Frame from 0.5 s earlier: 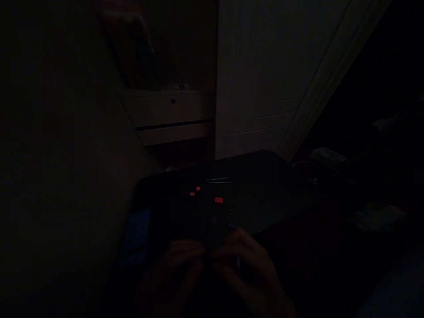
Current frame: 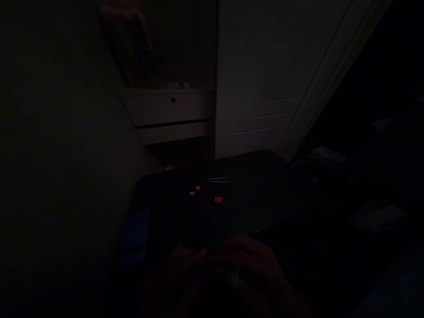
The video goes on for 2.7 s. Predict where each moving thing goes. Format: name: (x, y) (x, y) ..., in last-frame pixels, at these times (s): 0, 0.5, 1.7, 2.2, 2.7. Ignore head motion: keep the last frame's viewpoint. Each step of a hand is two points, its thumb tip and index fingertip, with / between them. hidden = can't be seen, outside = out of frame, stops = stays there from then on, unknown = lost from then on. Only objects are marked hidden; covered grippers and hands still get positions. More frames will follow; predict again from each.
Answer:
thin metal pick tool: (236, 276) (237, 301) (234, 275) (236, 265) (231, 277)
small black plastic part: (209, 252) (211, 256) (209, 261) (209, 259) (204, 259)
right hand: (221, 275)/(211, 260) (221, 280)/(204, 265) (223, 270)/(213, 271) (218, 267)/(211, 262) (224, 277)/(212, 256)

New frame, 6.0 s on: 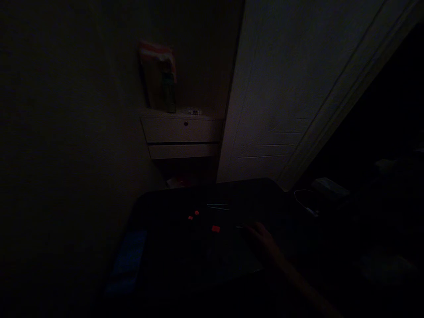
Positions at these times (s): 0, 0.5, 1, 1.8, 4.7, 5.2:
right hand: (245, 235)/(242, 226) (251, 234)/(240, 227) (249, 234)/(240, 223) (196, 298)/(195, 298) (269, 193)/(270, 189) (270, 195)/(270, 190)

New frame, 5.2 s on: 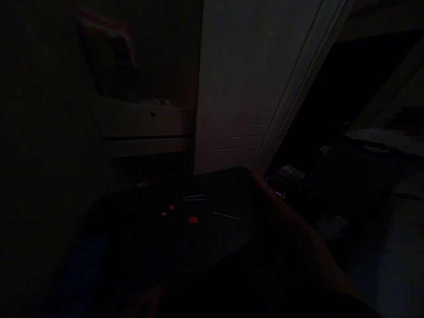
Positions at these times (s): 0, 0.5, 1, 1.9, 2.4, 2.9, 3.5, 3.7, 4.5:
small black plastic part: hidden hidden (170, 272) (157, 287) (153, 301) (156, 303) (157, 309) (157, 305) (164, 297)
right hand: (244, 182)/(244, 178) (243, 173)/(244, 169) (177, 268)/(179, 261) (156, 308)/(150, 298) outside/(147, 303) outside/(140, 312) outside outside outside

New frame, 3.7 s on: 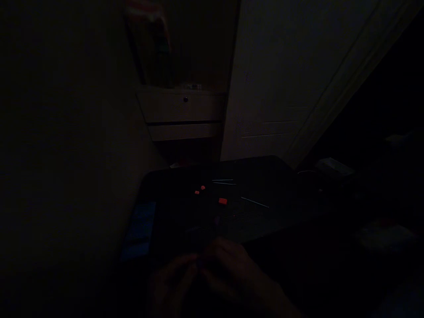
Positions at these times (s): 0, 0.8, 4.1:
small black plastic part: (199, 259) (204, 254) (198, 268)
left hand: (196, 260)/(195, 258) (203, 265)/(200, 259) (195, 279)/(193, 279)

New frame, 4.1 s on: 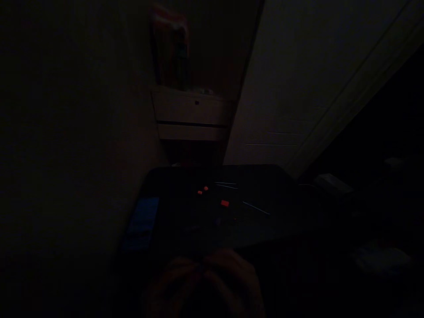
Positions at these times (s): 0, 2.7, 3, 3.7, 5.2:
right hand: (206, 275)/(203, 266) (210, 285)/(201, 277) (207, 276)/(206, 270) (210, 281)/(204, 268) (221, 260)/(215, 249)

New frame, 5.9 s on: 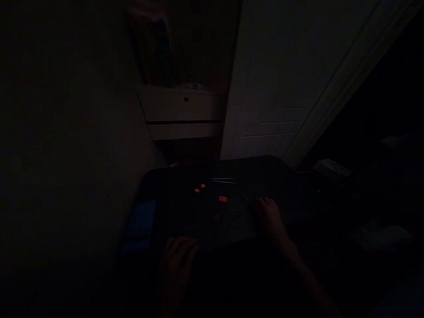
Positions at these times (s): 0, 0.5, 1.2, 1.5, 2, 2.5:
thin metal pick tool: (252, 202) (208, 248) (204, 247) (203, 245) (205, 244) (209, 239)
right hand: (257, 204)/(251, 204) (217, 255)/(209, 256) (214, 258)/(200, 256) (216, 257)/(203, 254) (216, 255)/(206, 254) (220, 251)/(210, 249)

